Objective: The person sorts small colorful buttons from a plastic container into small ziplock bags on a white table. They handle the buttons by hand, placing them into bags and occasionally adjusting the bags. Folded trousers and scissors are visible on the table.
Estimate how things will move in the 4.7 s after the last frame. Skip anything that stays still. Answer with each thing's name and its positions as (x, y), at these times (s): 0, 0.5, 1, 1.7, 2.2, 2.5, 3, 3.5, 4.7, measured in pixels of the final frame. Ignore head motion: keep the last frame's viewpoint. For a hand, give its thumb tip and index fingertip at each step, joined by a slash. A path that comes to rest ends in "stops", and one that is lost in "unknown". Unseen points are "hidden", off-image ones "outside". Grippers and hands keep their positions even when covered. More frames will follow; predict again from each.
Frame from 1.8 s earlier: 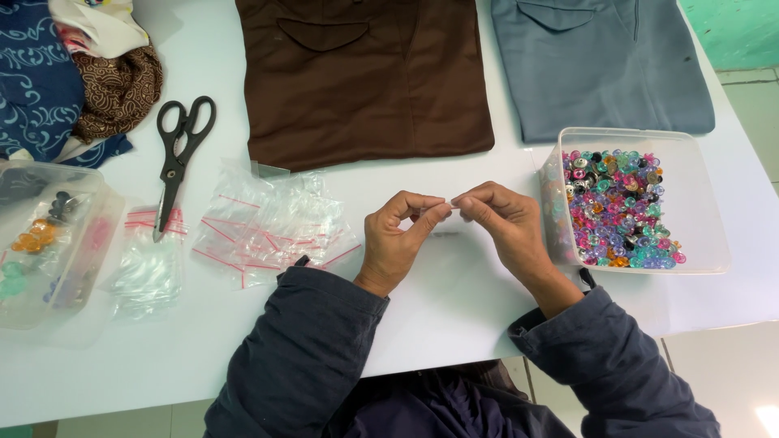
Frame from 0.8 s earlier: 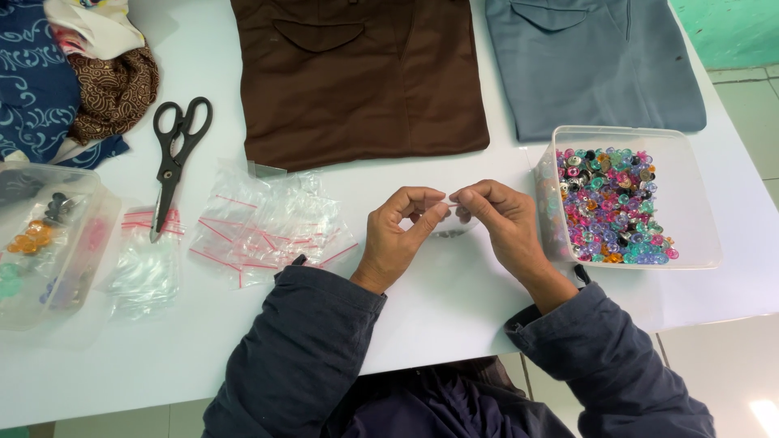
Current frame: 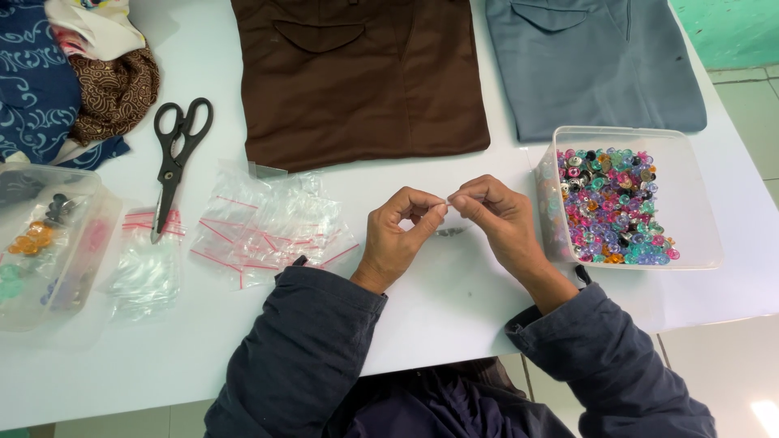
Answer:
left hand: (444, 208)/(442, 208) (442, 204)/(440, 205) (438, 200)/(438, 199) (447, 207)/(444, 206) (454, 211)/(447, 199) (453, 212)/(451, 210) (447, 207)/(447, 206) (444, 202)/(445, 195) (461, 222)/(453, 223)
right hand: (456, 198)/(452, 200) (476, 184)/(461, 195) (476, 179)/(452, 191) (506, 174)/(479, 152) (465, 198)/(463, 195) (471, 190)/(463, 186) (454, 201)/(451, 199) (455, 200)/(455, 208) (460, 191)/(458, 195)

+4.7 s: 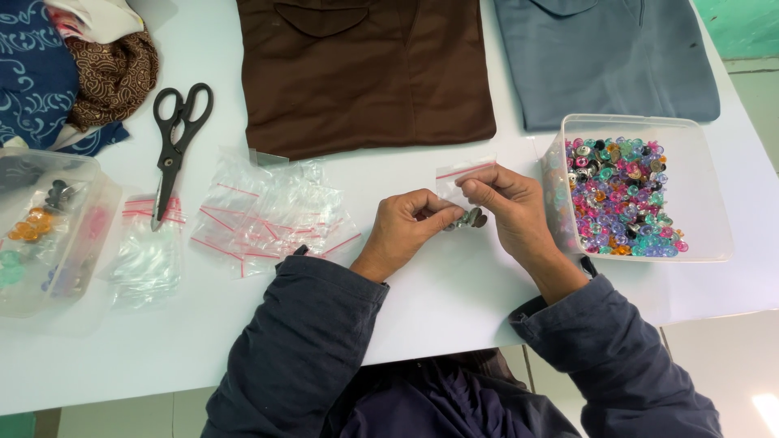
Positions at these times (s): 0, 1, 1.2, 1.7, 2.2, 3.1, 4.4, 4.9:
small ziplock bag of dark metallic buttons: (465, 198) (458, 197) (458, 197) (456, 192) (447, 186) (447, 191) (432, 170) (444, 181)
left hand: (464, 211)/(456, 213) (464, 220)/(452, 213) (465, 218)/(454, 212) (461, 207)/(456, 203) (443, 188)/(441, 188) (440, 189)/(439, 188) (428, 176)/(429, 179) (439, 189)/(440, 185)
right hand: (463, 180)/(461, 183) (460, 185)/(455, 187) (461, 185)/(454, 190) (456, 185)/(455, 193) (448, 195)/(448, 192) (441, 206)/(438, 203) (455, 188)/(453, 183) (456, 188)/(456, 177)

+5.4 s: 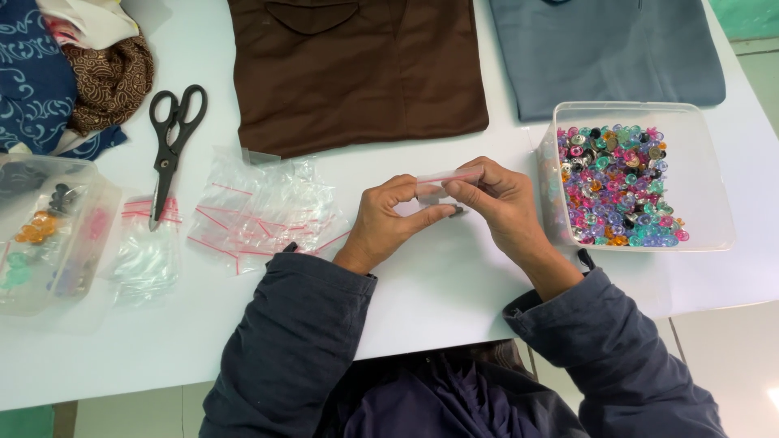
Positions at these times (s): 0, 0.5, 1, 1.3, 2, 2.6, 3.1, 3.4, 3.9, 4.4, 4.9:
small ziplock bag of dark metallic buttons: (444, 193) (458, 195) (455, 196) (450, 203) (444, 174) (445, 183) (443, 192) (441, 200) (439, 213) (440, 225) (364, 258)
left hand: (448, 211)/(441, 194) (459, 217)/(456, 213) (454, 215)/(450, 208) (465, 218)/(460, 220) (441, 194)/(438, 192) (446, 205)/(444, 203) (450, 204)/(447, 188) (446, 202)/(448, 200) (438, 199)/(442, 196) (439, 198)/(437, 198) (412, 223)/(407, 211)
right hand: (448, 185)/(447, 183) (459, 179)/(459, 185) (456, 181)/(454, 187) (449, 189)/(447, 190) (449, 185)/(445, 182) (445, 193)/(442, 189) (455, 180)/(453, 180) (450, 186)/(449, 182) (451, 190)/(450, 187) (445, 192)/(445, 189) (394, 176)/(400, 180)

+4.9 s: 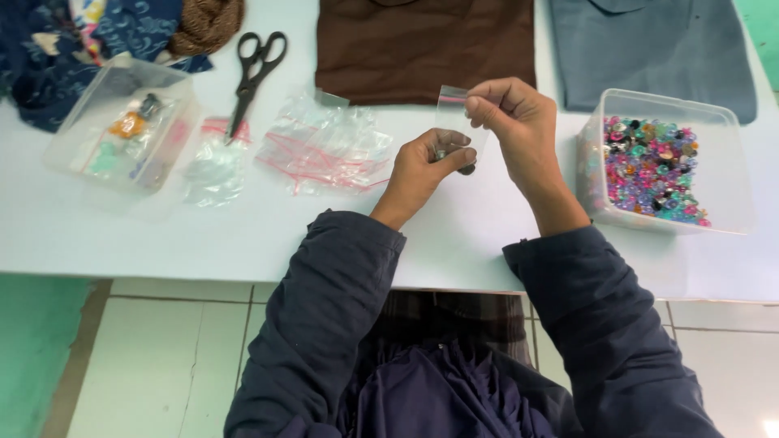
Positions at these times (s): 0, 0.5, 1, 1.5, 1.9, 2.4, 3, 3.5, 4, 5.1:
small ziplock bag of dark metallic buttons: (458, 131) (126, 172) (33, 120) (61, 89) (102, 117) (125, 125) (120, 106) (139, 126) hidden hidden
left hand: (473, 152)/(468, 146) (163, 183)/(148, 165) (59, 133)/(38, 117) (108, 114)/(75, 84) (145, 138)/(139, 138) (132, 145)/(131, 141) (160, 132)/(152, 125) (370, 120)/(370, 108) (624, 155)/(622, 154) (599, 207)/(605, 174)
right hand: (469, 102)/(473, 108) (191, 141)/(167, 114) (121, 118)/(106, 111) (141, 79)/(107, 57) (128, 92)/(108, 93) (121, 108)/(114, 114) (147, 92)/(130, 89) (367, 99)/(360, 81) (716, 137)/(729, 97) (688, 202)/(690, 139)

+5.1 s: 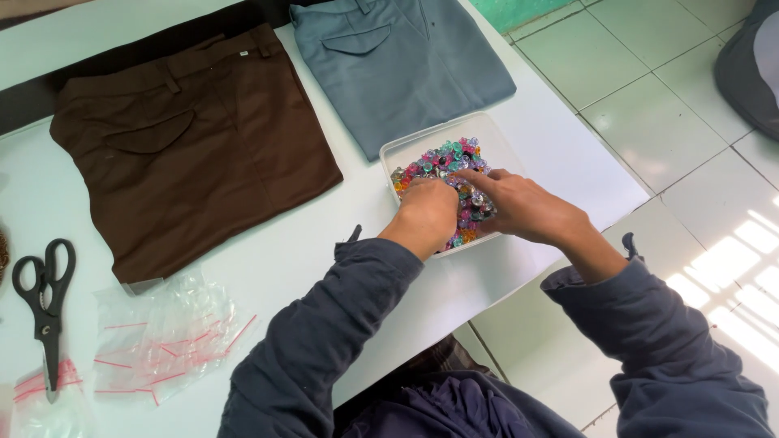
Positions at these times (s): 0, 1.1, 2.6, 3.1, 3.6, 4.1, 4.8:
small pink button: hidden hidden hidden (440, 192) (397, 204) (324, 255) (326, 263)
left hand: (440, 240)/(430, 209) (438, 181)/(438, 164) (434, 178)/(446, 171) (433, 196)/(435, 192) (388, 204)/(386, 204) (314, 263)/(316, 256) (316, 273)/(315, 259)
right hand: (484, 232)/(459, 174) (480, 178)/(472, 166) (481, 178)/(466, 166) (447, 199)/(447, 192) (399, 212)/(399, 198) (327, 261)/(319, 255) (328, 263)/(326, 257)

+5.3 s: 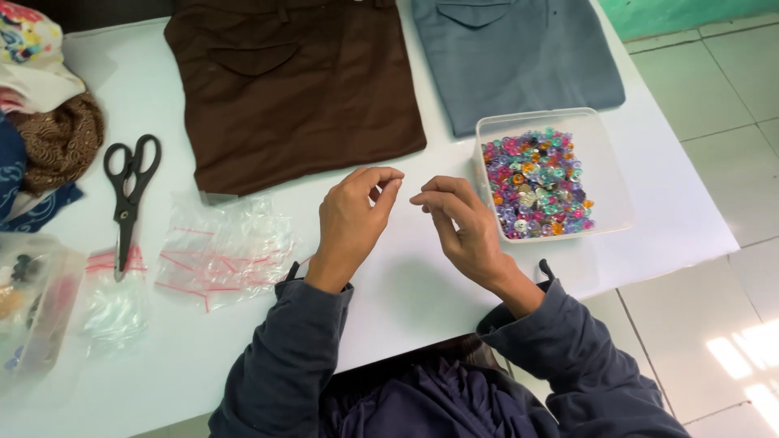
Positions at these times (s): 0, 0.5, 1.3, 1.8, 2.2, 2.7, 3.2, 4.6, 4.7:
small pink button: hidden hidden (516, 152) (483, 167) (408, 193) (397, 218) (389, 217) (381, 217) (381, 217)
left hand: (396, 182)/(398, 177) (500, 146)/(502, 149) (513, 156)/(507, 160) (486, 164)/(478, 178) (398, 202)/(399, 203) (375, 227)/(375, 214) (375, 226)/(372, 215) (504, 153)/(505, 151) (502, 151)/(505, 150)
right hand: (435, 201)/(414, 201) (536, 146)/(524, 141) (530, 150)/(526, 149) (490, 170)/(486, 157) (408, 203)/(400, 190) (398, 226)/(389, 214) (392, 228)/(382, 216) (528, 157)/(522, 147) (530, 157)/(524, 149)

